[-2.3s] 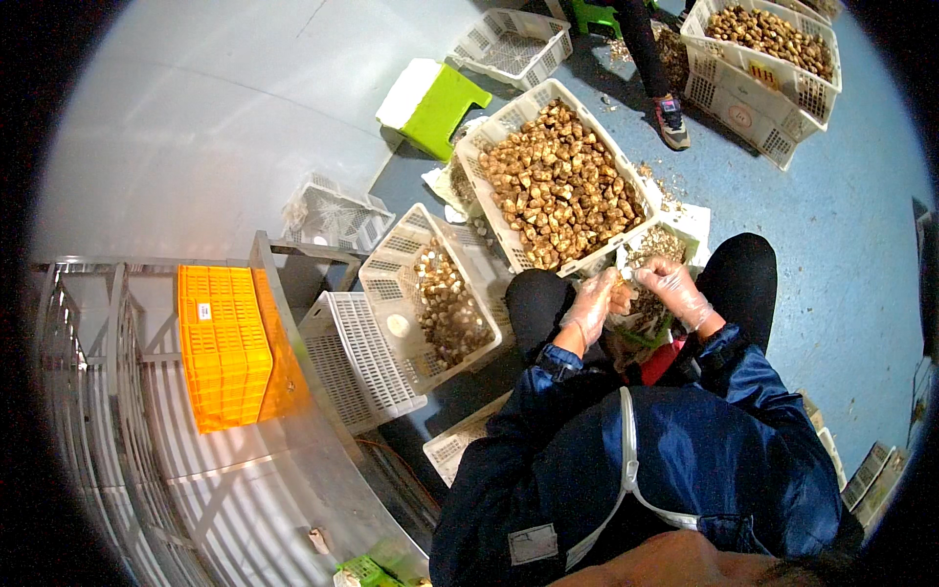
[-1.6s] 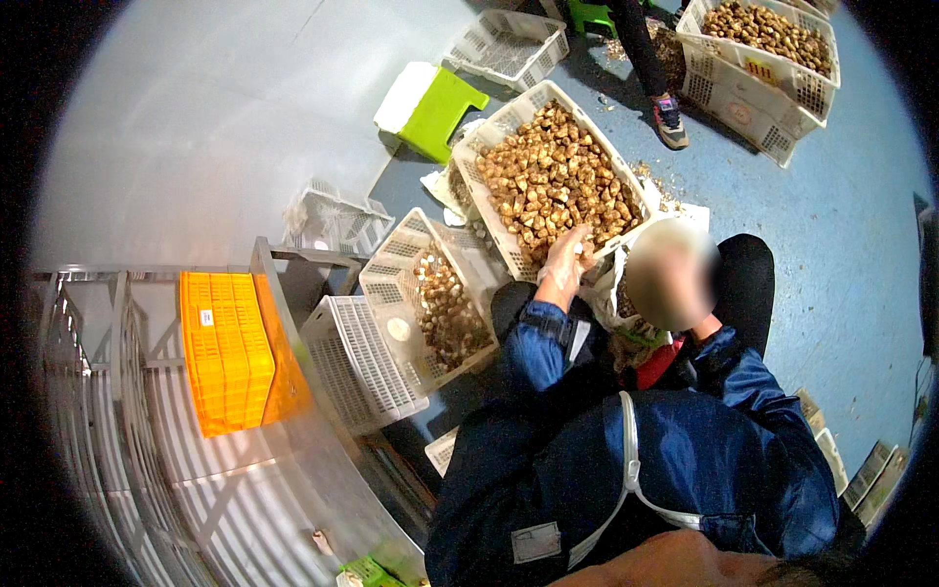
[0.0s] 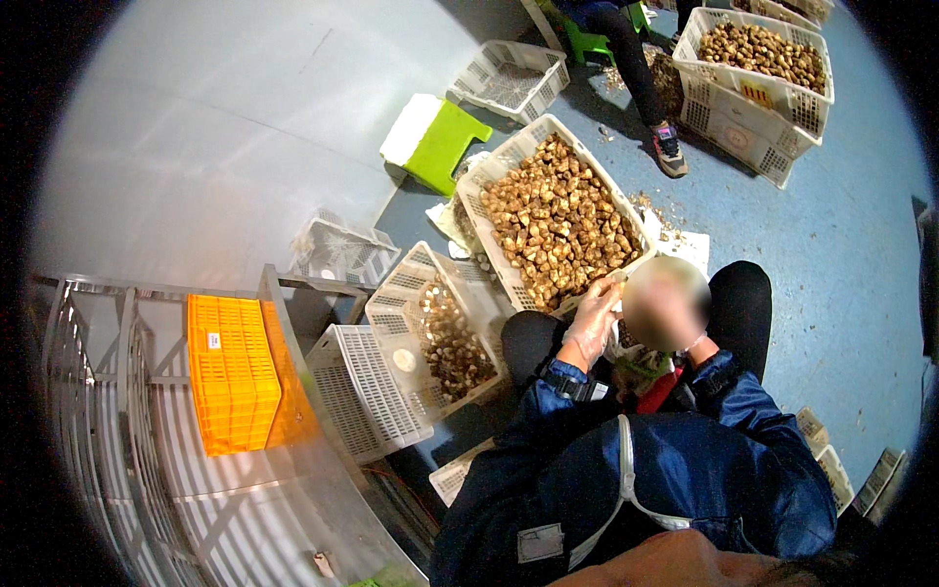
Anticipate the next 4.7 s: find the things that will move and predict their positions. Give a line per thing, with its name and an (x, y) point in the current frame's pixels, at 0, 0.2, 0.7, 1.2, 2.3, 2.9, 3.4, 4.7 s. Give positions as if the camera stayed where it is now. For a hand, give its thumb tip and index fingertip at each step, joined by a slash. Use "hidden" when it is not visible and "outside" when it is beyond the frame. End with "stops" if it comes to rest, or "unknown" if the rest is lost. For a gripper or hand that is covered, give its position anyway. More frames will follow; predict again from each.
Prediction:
handful of brown bulbs: (613, 288) (614, 288) hidden hidden (622, 312) (620, 315) (620, 315) hidden
left hand: (615, 285)/(623, 276) (623, 290)/(623, 280) (616, 289)/(618, 286) (612, 289)/(618, 284) (617, 291)/(627, 296) (618, 291)/(631, 292) (612, 289)/(624, 298) (591, 255)/(582, 254)
right hand: (664, 300)/(651, 277) (656, 297)/(649, 282) (645, 292)/(653, 305) (638, 297)/(643, 305) (642, 296)/(648, 305) (641, 297)/(648, 305) (644, 302)/(645, 308) (646, 299)/(640, 277)

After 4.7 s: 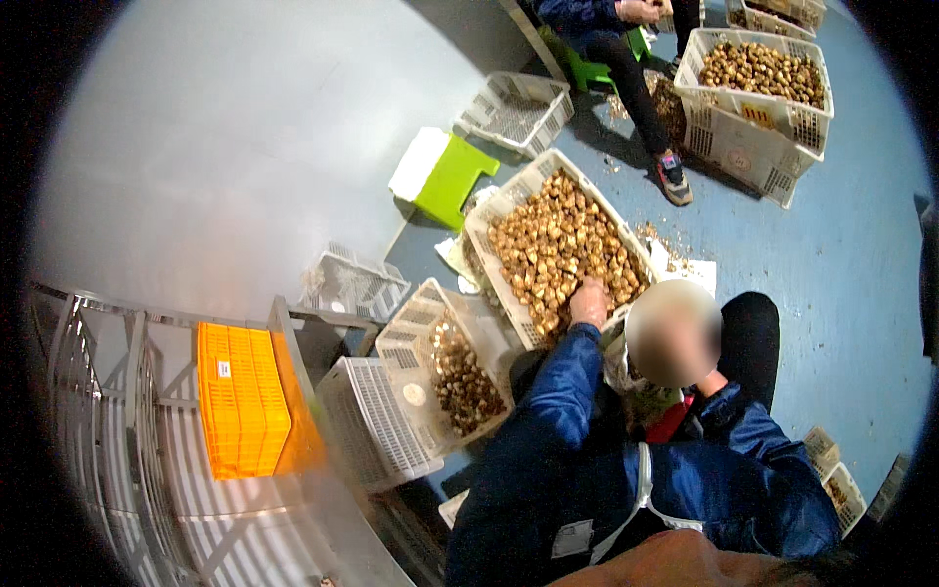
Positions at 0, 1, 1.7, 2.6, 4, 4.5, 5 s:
small trimming knife: hidden hidden hidden hidden (640, 322) (640, 325) (666, 306)
left hand: (600, 289)/(590, 289) (612, 292)/(610, 291) (625, 299)/(619, 288) (627, 330)/(629, 324) (628, 336)/(622, 323) (631, 341)/(623, 326) (479, 337)/(469, 330)
right hand: (654, 333)/(648, 312) (658, 331)/(652, 313) (660, 331)/(655, 320) (655, 331)/(654, 323) (656, 327)/(660, 335) (656, 326)/(659, 335) (672, 311)/(674, 320)

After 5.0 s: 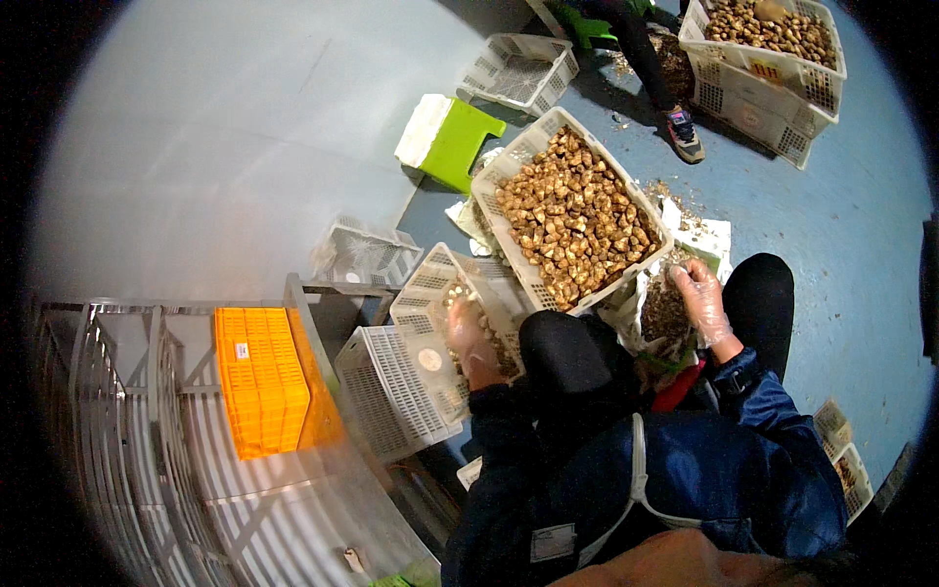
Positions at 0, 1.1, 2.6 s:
small trimming knife: (671, 266) hidden (646, 285)
left hand: (480, 303)/(470, 297) (592, 222)/(587, 215) (631, 302)/(624, 285)
right hand: (676, 271)/(679, 280) (686, 288)/(671, 270) (650, 291)/(648, 295)

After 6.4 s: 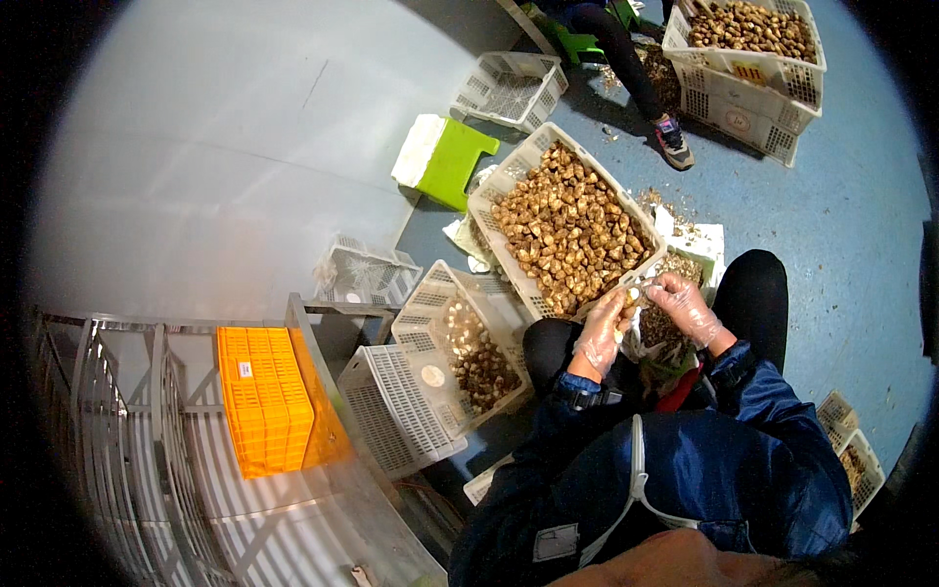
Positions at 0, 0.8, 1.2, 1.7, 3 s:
small trimming knife: (643, 286) (637, 289) (646, 321) (646, 321) (683, 272)
handful of brown bulbs: (627, 308) (631, 314) (641, 346) (637, 341) hidden
left hand: (621, 293)/(630, 288) (621, 294)/(636, 293) (635, 319)/(645, 333) (633, 322)/(644, 328) (613, 258)/(616, 253)
right hand: (649, 293)/(656, 302) (647, 299)/(655, 303) (656, 324)/(664, 330) (658, 327)/(666, 334) (688, 274)/(695, 287)

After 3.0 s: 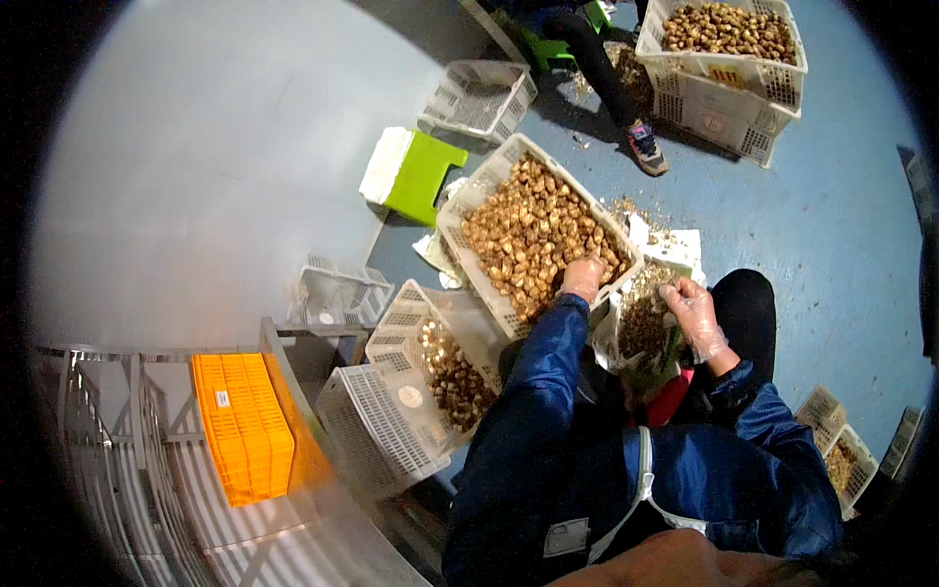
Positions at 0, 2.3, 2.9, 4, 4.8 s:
small trimming knife: (662, 288) hidden (632, 309) (636, 315) (634, 321)
left hand: (589, 271)/(591, 266) (616, 323)/(628, 305) (625, 326)/(618, 312) (620, 341)/(623, 341) (626, 338)/(613, 345)
right hand: (668, 289)/(675, 302) (642, 310)/(647, 314) (642, 314)/(651, 321) stops

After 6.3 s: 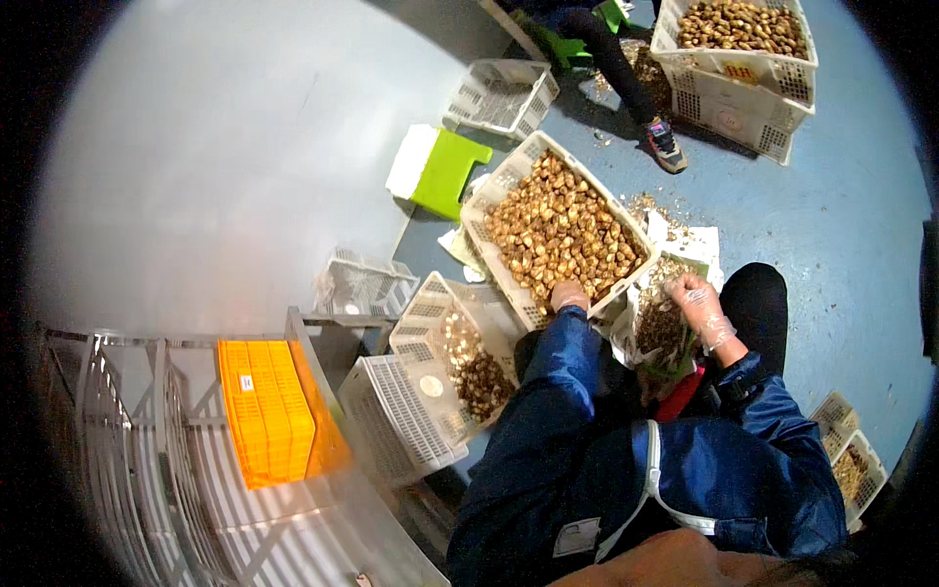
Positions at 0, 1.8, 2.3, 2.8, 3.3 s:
small trimming knife: (668, 286) (641, 293) (644, 293) (643, 290) (644, 298)
left hand: (580, 294)/(575, 296) (628, 300)/(632, 291) (623, 300)/(631, 290) (621, 296)/(635, 301) (620, 302)/(632, 303)
right hand: (668, 286)/(677, 298) (653, 300)/(659, 307) stops

